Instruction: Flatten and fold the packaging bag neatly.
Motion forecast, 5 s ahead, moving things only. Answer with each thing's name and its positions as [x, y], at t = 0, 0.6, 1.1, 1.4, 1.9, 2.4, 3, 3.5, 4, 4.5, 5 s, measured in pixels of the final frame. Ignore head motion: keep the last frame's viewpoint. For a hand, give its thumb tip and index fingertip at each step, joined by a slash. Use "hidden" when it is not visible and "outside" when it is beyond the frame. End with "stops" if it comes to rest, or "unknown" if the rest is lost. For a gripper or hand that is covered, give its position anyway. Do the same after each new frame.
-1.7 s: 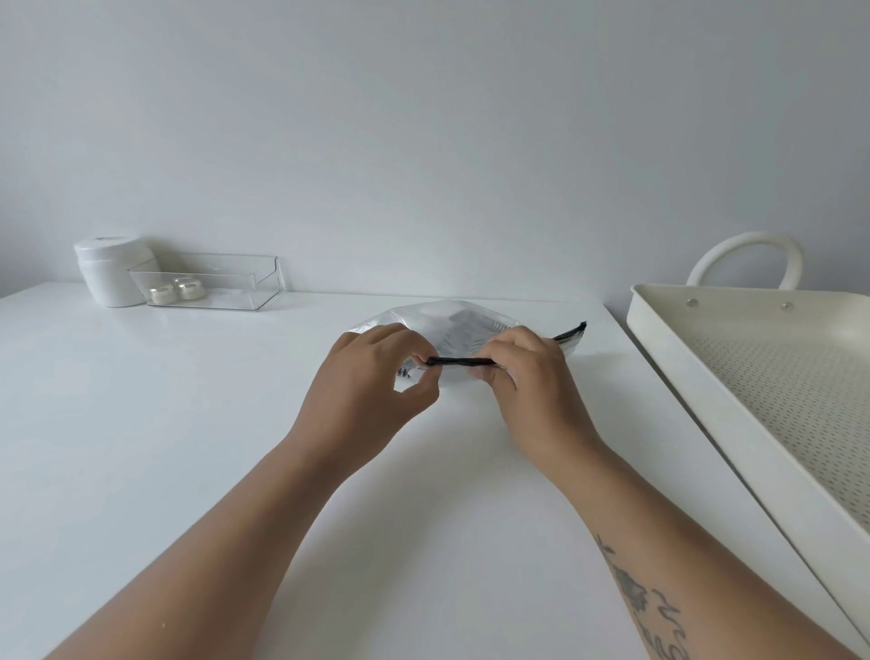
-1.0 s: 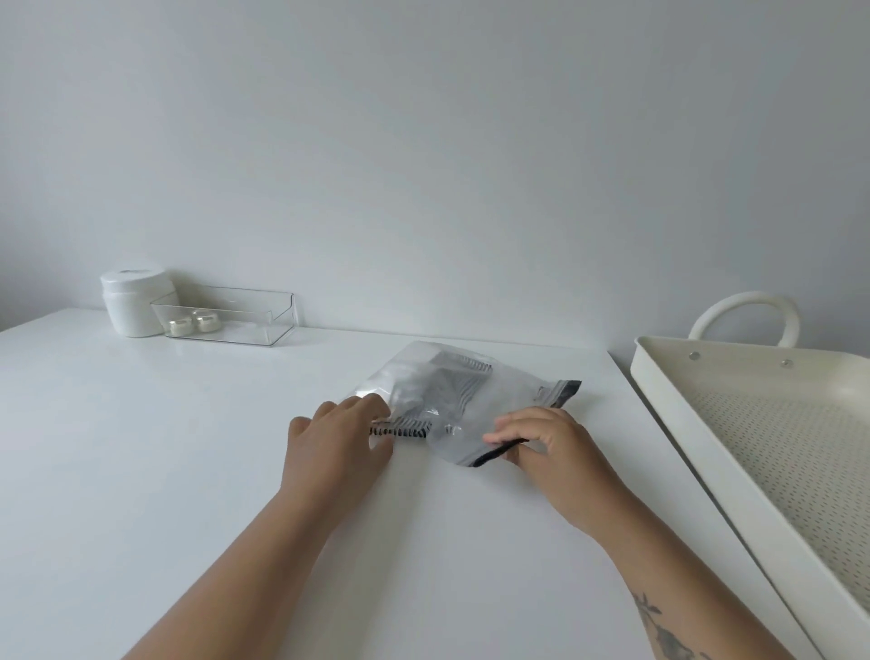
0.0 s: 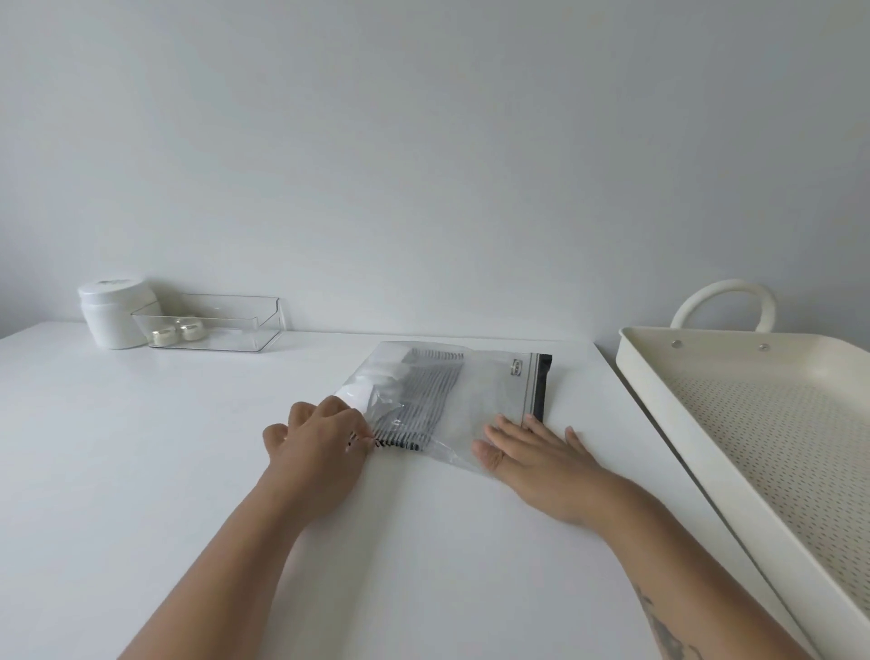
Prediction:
clear striped zip bag: [446, 406] [442, 427] [449, 458] [472, 504] [483, 507] [482, 506] [490, 509] [483, 506] [498, 512] [498, 520] [519, 576]
left hand: [365, 430]/[366, 439] [427, 437]/[410, 425] [432, 442]/[417, 411] [422, 446]/[415, 409] [431, 453]/[422, 422] [440, 463]/[421, 430] [409, 498]/[417, 440] [424, 500]/[413, 452] [432, 522]/[427, 462] [435, 584]/[432, 535] [449, 520]/[455, 470]
right hand: [478, 444]/[484, 419] [505, 437]/[508, 421] [488, 448]/[486, 421] [477, 426]/[469, 393] [444, 437]/[437, 401] [509, 437]/[505, 400] [434, 463]/[416, 431] [498, 493]/[505, 441] [518, 476]/[506, 410] [588, 542]/[588, 489] [470, 502]/[459, 458]

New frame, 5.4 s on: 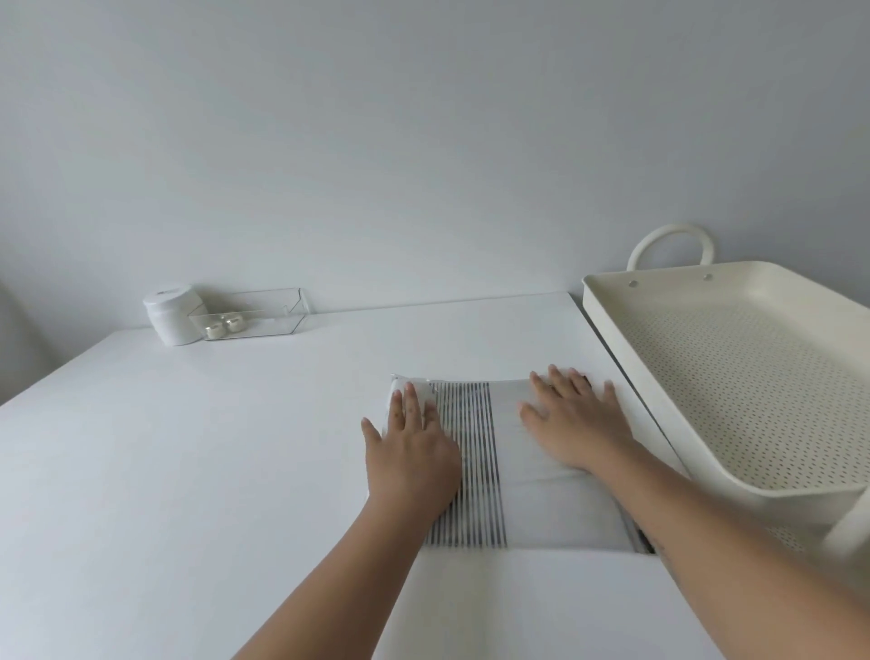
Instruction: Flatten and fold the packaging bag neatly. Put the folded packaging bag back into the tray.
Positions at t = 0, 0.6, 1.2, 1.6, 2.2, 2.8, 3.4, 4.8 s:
clear striped zip bag: [500, 460] [498, 460] [471, 462] [469, 459] [481, 438] [482, 432] [486, 401] [801, 251]
left hand: [439, 433]/[426, 397] [442, 435]/[429, 398] [466, 412]/[448, 378] [483, 451]/[455, 408] [478, 456]/[465, 416] [516, 506]/[486, 440] [465, 430]/[457, 434] [777, 121]/[773, 130]
right hand: [528, 402]/[535, 370] [454, 410]/[446, 384] [514, 416]/[504, 378] [502, 425]/[502, 387] [502, 451]/[492, 407] [515, 496]/[516, 441] [537, 419]/[518, 424] outside

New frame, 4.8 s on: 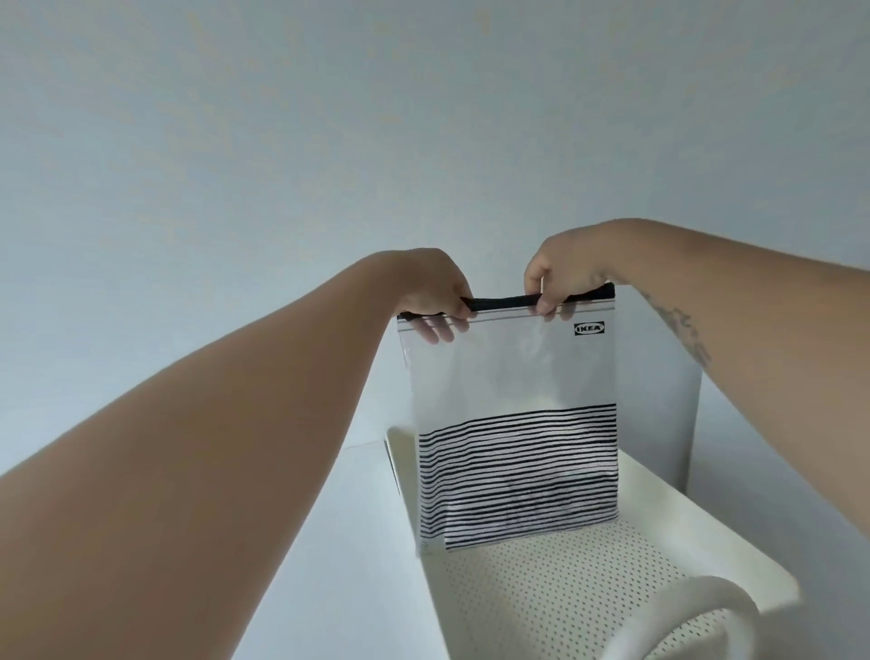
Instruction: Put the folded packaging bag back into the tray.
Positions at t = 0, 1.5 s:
clear striped zip bag: [514, 419] [520, 517]
left hand: [467, 314]/[471, 318] [510, 504]/[491, 495]
right hand: [542, 316]/[542, 316] [538, 493]/[531, 484]

